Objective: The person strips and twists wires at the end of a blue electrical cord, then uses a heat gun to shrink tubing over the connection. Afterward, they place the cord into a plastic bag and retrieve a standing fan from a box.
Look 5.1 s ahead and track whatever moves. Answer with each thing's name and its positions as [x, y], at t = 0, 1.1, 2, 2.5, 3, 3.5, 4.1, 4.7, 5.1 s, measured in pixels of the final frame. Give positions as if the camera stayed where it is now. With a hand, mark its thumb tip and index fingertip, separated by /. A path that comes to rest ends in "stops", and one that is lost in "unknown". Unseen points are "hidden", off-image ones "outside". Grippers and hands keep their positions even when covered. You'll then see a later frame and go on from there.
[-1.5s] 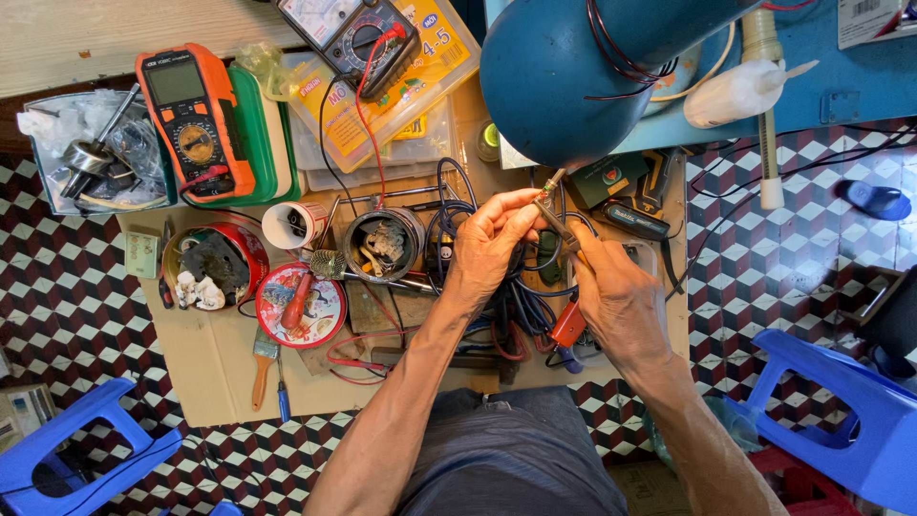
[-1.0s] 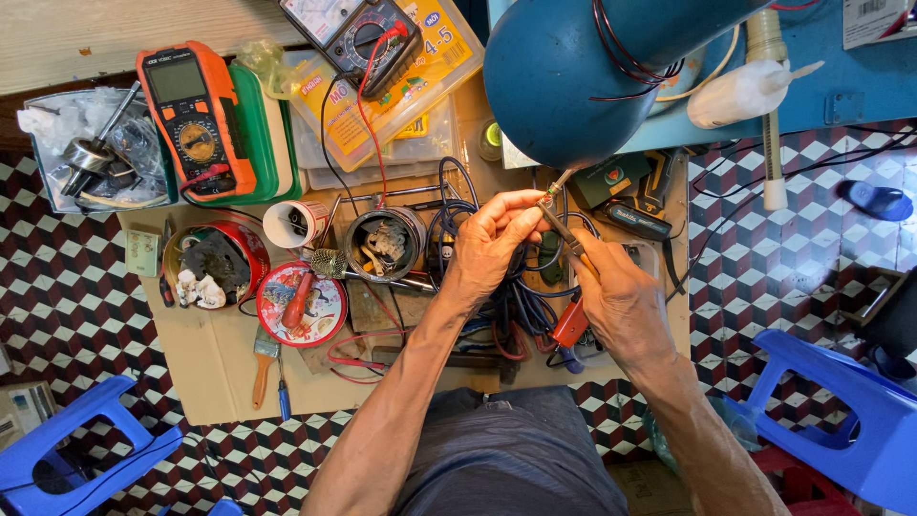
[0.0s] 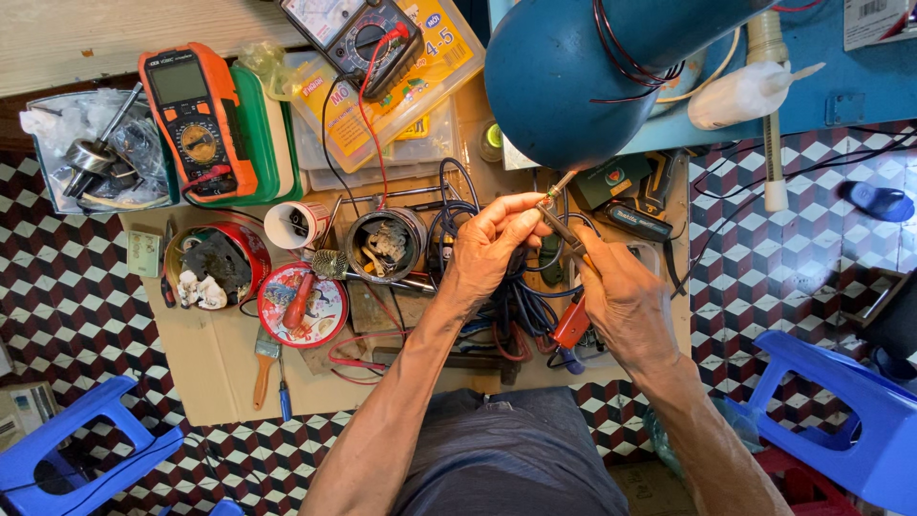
dark blue cord with metal jack plug: [527, 280] [528, 280] [525, 280] [529, 281] [522, 276] [521, 277] [527, 268] stops
yellow-handled needle-nose pliers: [573, 244] [577, 248] [577, 244] [580, 243] [639, 314] [597, 332] stops
left hand: [531, 216]/[543, 199] [531, 217]/[546, 201] [527, 214]/[545, 201] [528, 214]/[546, 201] [529, 209]/[536, 197] [538, 219]/[535, 205] [528, 198]/[534, 195] [527, 193]/[531, 187] [528, 198]/[527, 186]
right hand: [581, 265]/[578, 226] [577, 268]/[571, 240] [577, 261]/[572, 224] [582, 264]/[572, 222] [624, 323]/[615, 326] [610, 273]/[608, 262] [562, 175]/[558, 170] [557, 168]/[553, 160] [550, 187]/[552, 151]

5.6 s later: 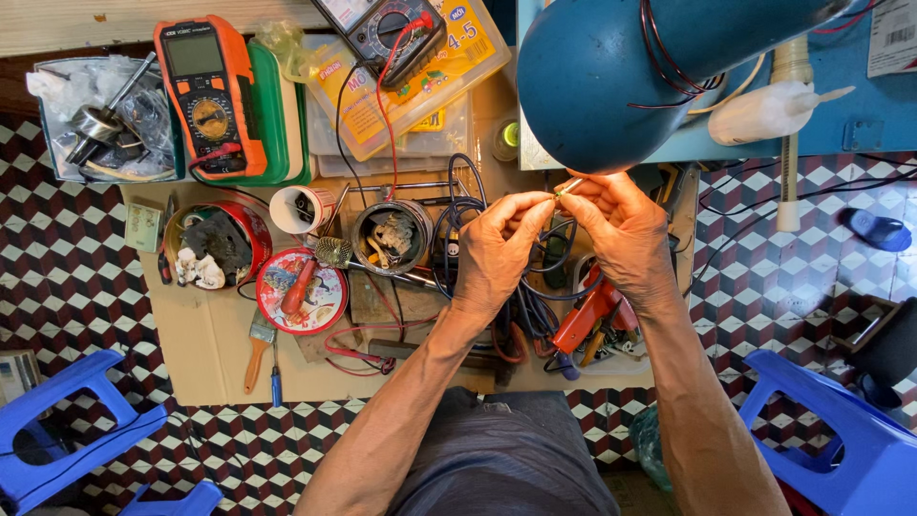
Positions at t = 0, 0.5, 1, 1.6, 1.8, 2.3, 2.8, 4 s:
red-orange soldering gun: [587, 312] [587, 312] [587, 312] [587, 312] [587, 312] [587, 312] [625, 309] [642, 301]
left hand: [548, 210]/[549, 199] [548, 212]/[549, 201] [543, 204]/[553, 206] [543, 202]/[549, 205] [544, 203]/[550, 206] [540, 199]/[547, 201] [556, 205]/[559, 200] [534, 185]/[543, 184]
right hand: [569, 201]/[571, 167] [584, 191]/[571, 169] [575, 182]/[571, 167] [572, 179]/[570, 170] [573, 179]/[574, 166] [664, 268]/[654, 264] [624, 308]/[613, 314] [630, 313]/[613, 319]

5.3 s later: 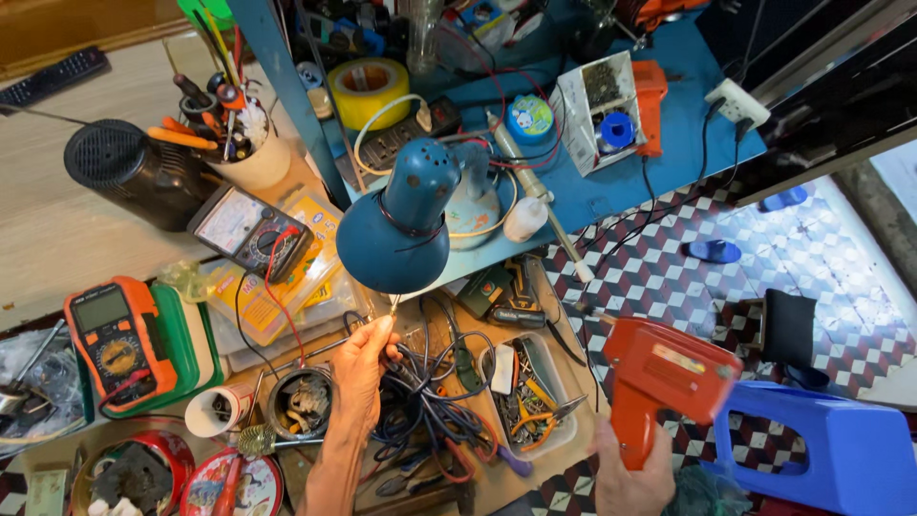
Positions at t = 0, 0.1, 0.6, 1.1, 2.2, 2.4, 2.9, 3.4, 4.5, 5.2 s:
dark blue cord with metal jack plug: [423, 409] [423, 400] [426, 383] [426, 378] [434, 377] stops
red-orange soldering gun: [662, 376] [727, 377] [755, 82] [691, 67] [473, 321] [453, 326] [416, 320] [411, 320] [414, 315] [416, 314]
left hand: [384, 325]/[392, 324] [389, 322]/[398, 322] [397, 314]/[404, 312] [396, 312]/[404, 313] [409, 310]/[418, 312] stops
right hand: [602, 413]/[623, 405] [624, 393]/[644, 383] [653, 136]/[652, 147] [620, 116]/[628, 117] [500, 365]/[504, 351] [482, 373]/[484, 366] [468, 363]/[471, 356] stops

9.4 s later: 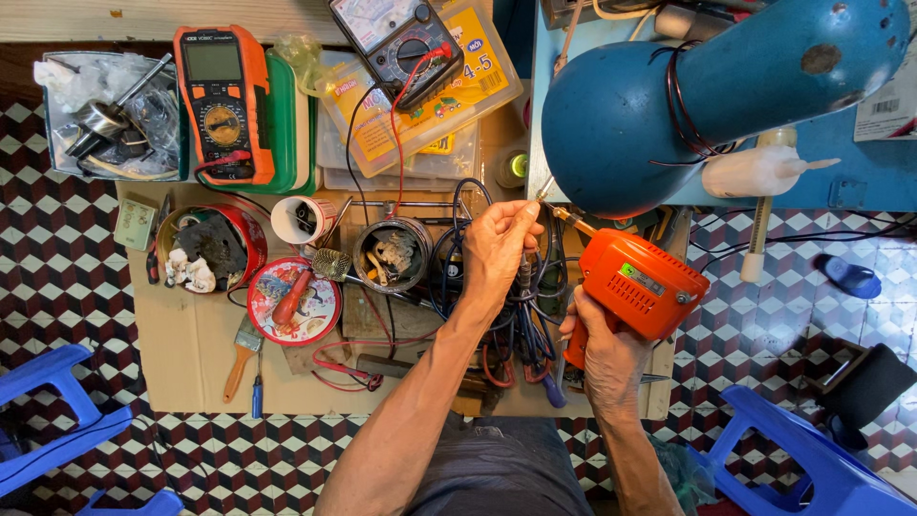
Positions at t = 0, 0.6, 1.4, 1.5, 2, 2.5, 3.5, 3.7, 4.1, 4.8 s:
red-orange soldering gun: [638, 287] [637, 286] [637, 287] [635, 287] [637, 287] [645, 291] [680, 345] [686, 358] [660, 389] [617, 381]
right hand: [580, 295]/[584, 287] [580, 295]/[585, 289] [579, 297]/[585, 288] [578, 296]/[585, 288] [579, 297]/[584, 287] [586, 301]/[590, 290] [622, 345]/[631, 327] [633, 359]/[631, 346] [664, 393]/[615, 390] [614, 415]/[626, 416]

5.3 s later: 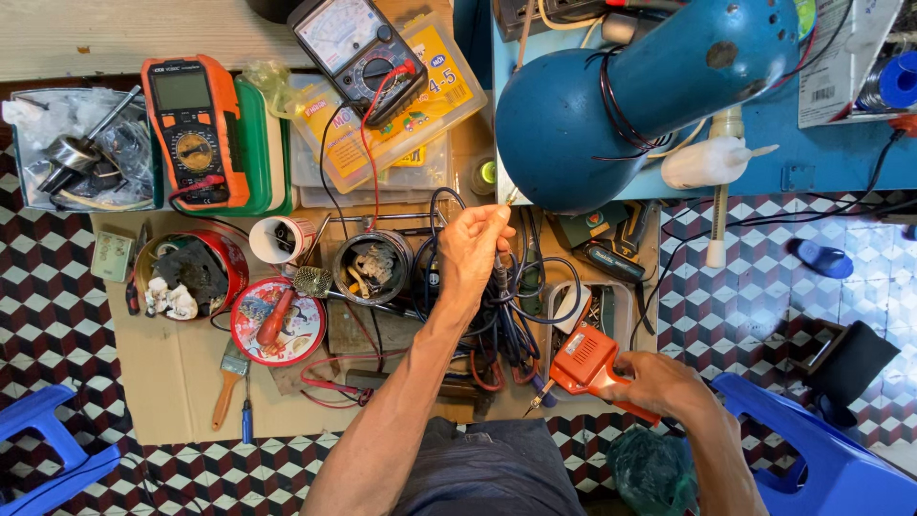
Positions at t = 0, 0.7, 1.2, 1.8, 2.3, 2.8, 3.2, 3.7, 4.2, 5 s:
dark blue cord with metal jack plug: [502, 294] [453, 274] [445, 277] stops
red-orange soldering gun: [587, 364] [572, 353] stops
left hand: [505, 214]/[505, 212] [524, 222]/[518, 218] [518, 216]/[516, 216] [517, 220]/[517, 218] stops
right hand: [601, 390]/[619, 363] [564, 195]/[552, 197] [561, 203]/[549, 204] [555, 199]/[546, 197] [552, 201]/[549, 200] [557, 201]/[552, 199] [558, 201]/[549, 198] [555, 201]/[550, 199] [552, 201]/[547, 198] [548, 198]/[546, 193]

